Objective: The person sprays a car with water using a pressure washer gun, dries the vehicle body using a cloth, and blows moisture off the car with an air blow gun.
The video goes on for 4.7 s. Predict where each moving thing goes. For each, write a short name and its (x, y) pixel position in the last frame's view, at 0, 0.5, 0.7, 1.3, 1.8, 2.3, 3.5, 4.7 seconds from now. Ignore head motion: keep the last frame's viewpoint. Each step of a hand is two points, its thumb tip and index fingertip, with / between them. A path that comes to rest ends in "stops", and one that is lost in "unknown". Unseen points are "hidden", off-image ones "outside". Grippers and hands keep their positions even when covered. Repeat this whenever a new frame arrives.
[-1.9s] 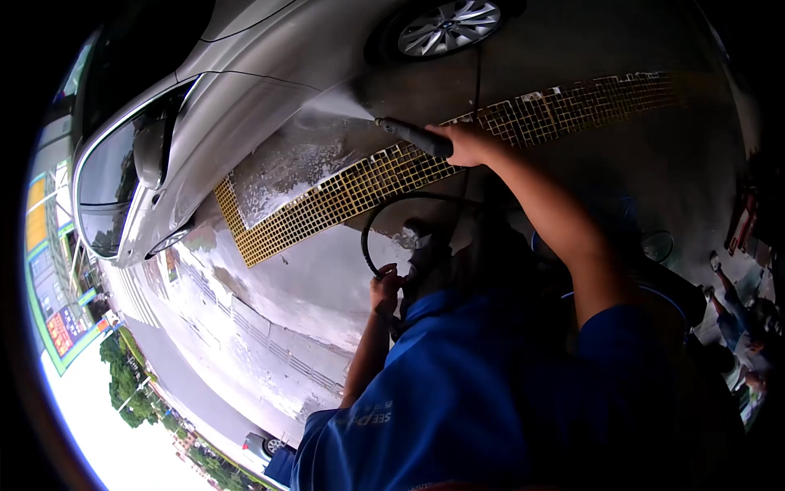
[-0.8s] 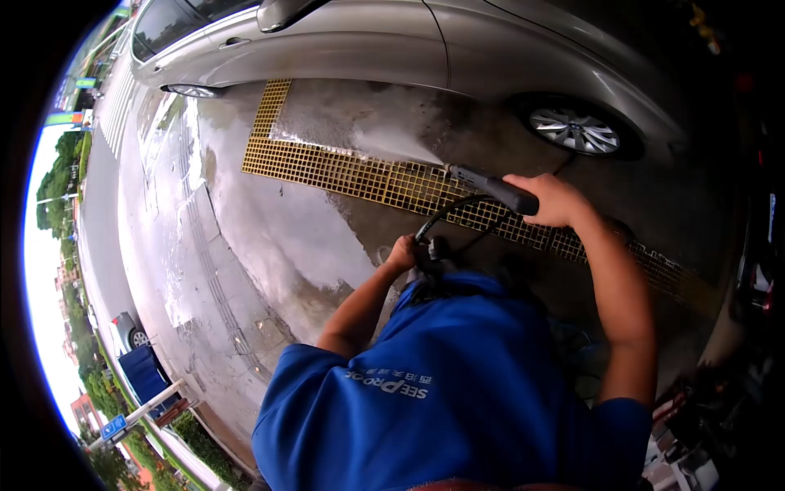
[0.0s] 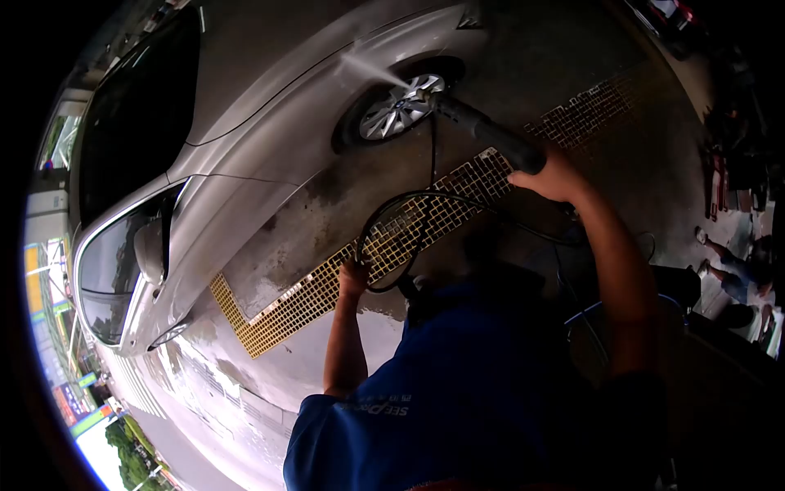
black pressure washer gun: (491, 131) (606, 164) (620, 132) (645, 31) outside outside outside outside
black and green pressure hose: (423, 193) (523, 188) (539, 163) (591, 48) (588, 1) outside outside outside
left hand: (370, 262)/(369, 260) (461, 205)/(458, 198) (478, 167)/(475, 166) (551, 41)/(548, 42) outside outside outside outside
right hand: (515, 179)/(503, 134) (610, 183)/(609, 175) (621, 149)/(621, 149) (651, 40)/(652, 44) outside outside outside outside

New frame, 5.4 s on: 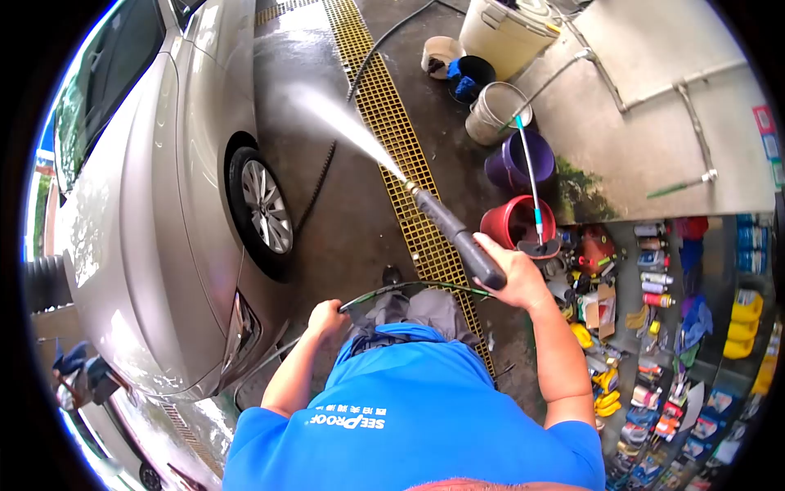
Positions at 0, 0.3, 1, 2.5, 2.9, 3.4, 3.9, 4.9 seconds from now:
black pressure washer gun: (460, 238) (471, 119) outside outside outside outside outside outside
black and green pressure hose: (415, 284) (433, 204) (403, 26) outside outside outside outside outside
left hand: (346, 315)/(342, 313) (367, 237)/(366, 235) (364, 40)/(363, 43) outside outside outside outside outside
right hand: (485, 278)/(479, 234) (493, 147)/(484, 112) outside outside outside outside outside outside

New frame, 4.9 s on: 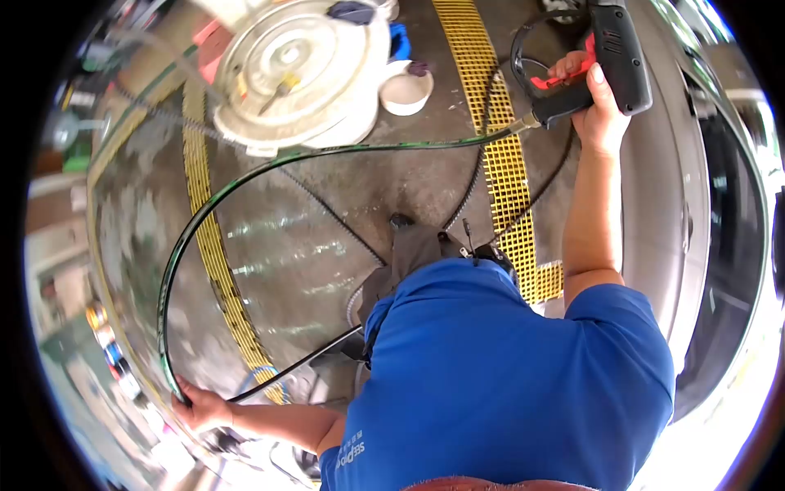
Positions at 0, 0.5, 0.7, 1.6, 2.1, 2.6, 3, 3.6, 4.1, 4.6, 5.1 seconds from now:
black pressure washer gun: (617, 52) (651, 281) (525, 410) outside (97, 261) (66, 243) (58, 227) (100, 166) (79, 104) (127, 14) hidden
black and green pressure hose: (221, 196) (196, 93) (179, 109) (214, 180) (172, 210) (125, 183) (108, 197) (119, 154) (106, 114) (137, 52) (192, 53)
left hand: (175, 377)/(175, 388) (85, 219)/(84, 231) (98, 171)/(95, 178) (145, 204)/(140, 203) (197, 256)/(204, 233) (132, 239)/(136, 230) (86, 210)/(91, 212) (91, 169)/(92, 173) (91, 91)/(91, 95) (133, 15)/(134, 15) outside
right hand: (597, 73)/(581, 52) (610, 305)/(624, 254) (468, 420)/(520, 372) outside (124, 314)/(99, 273) (68, 269)/(54, 242) unknown

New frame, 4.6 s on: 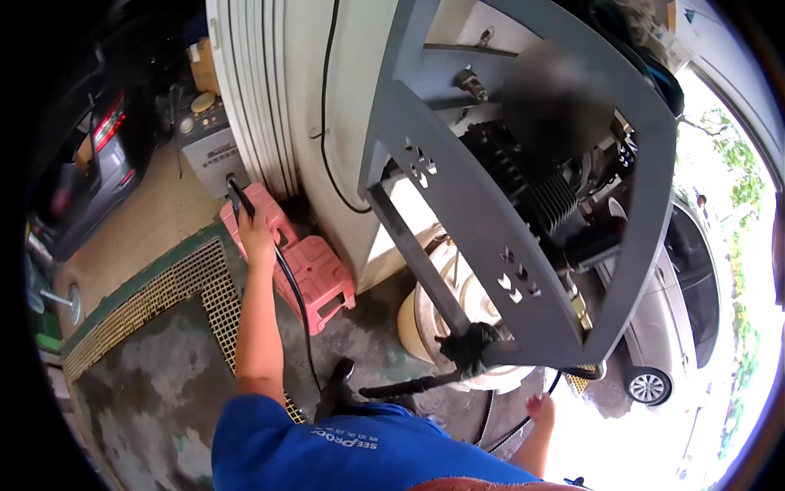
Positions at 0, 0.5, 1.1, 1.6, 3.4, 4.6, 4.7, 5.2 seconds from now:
black and green pressure hose: (298, 301) (342, 298) (363, 342) (412, 427) stops
left hand: (259, 205)/(259, 205) (358, 121)/(360, 106) (351, 239)/(340, 225) (394, 398)/(375, 392) (562, 388)/(556, 384) (534, 485)/(530, 484) (530, 481)/(528, 479) (564, 446)/(562, 447)
right hand: (545, 392)/(539, 396) (520, 450)/(516, 455) (469, 483)/(469, 482) (515, 472)/(513, 472) (601, 437)/(600, 438) (622, 418)/(623, 418) (625, 421)/(626, 423) (616, 399)/(614, 400)

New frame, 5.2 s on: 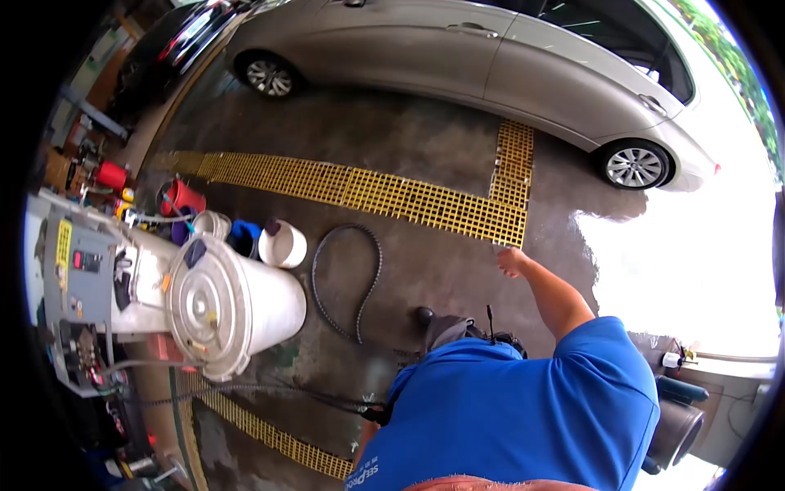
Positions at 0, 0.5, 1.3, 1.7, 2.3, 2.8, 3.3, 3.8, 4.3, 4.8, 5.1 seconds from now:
large blue drying cloth: hidden hidden hidden outside outside outside outside outside outside (256, 5) outside
left hand: (379, 400)/(378, 402) (344, 276)/(344, 272) (303, 159)/(303, 160) (273, 174)/(275, 174) (239, 148)/(239, 149) (212, 107)/(214, 109) (214, 99)/(215, 101) (219, 77)/(219, 80) (213, 51)/(212, 57) (236, 25)/(232, 25) (236, 23)/(233, 22)
right hand: (497, 267)/(496, 269) (530, 292)/(528, 296) (451, 124)/(453, 124) (395, 74)/(397, 72) (300, 48)/(302, 49) (270, 33)/(275, 34) (255, 10)/(260, 10) outside outside (244, 9)/(250, 8) (233, 18)/(238, 16)

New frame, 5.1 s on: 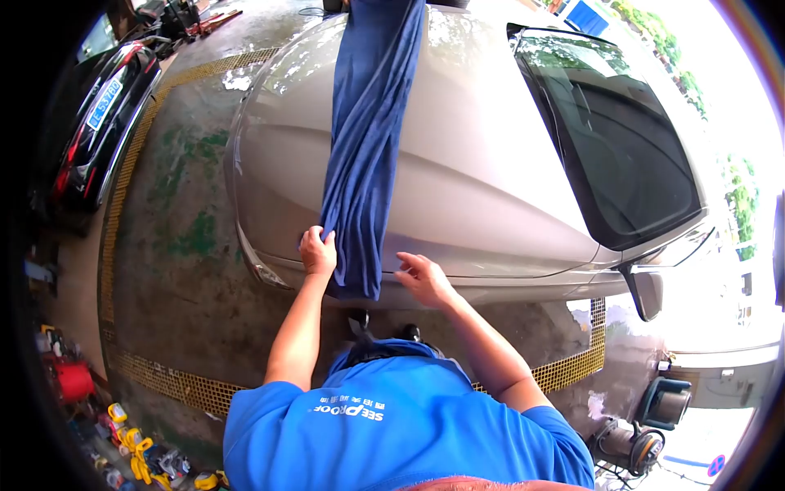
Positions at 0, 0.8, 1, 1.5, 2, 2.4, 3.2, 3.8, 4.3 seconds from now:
large blue drying cloth: (368, 141) (344, 122) (312, 130) (290, 145) (326, 137) (375, 137) (522, 138) (612, 174) (631, 164)
left hand: (333, 233)/(321, 229) (338, 206)/(333, 196) (280, 223)/(273, 208) (258, 221)/(233, 211) (308, 207)/(286, 206) (348, 207)/(317, 205) (480, 192)/(459, 176) (607, 245)/(601, 224) (635, 264)/(636, 240)
right hand: (398, 275)/(400, 255) (363, 249)/(358, 249) (362, 238)/(357, 231) (345, 248)/(341, 247) (377, 246)/(375, 243) (434, 241)/(432, 240) (570, 234)/(569, 235) (657, 248)/(658, 248) (678, 176)/(665, 163)

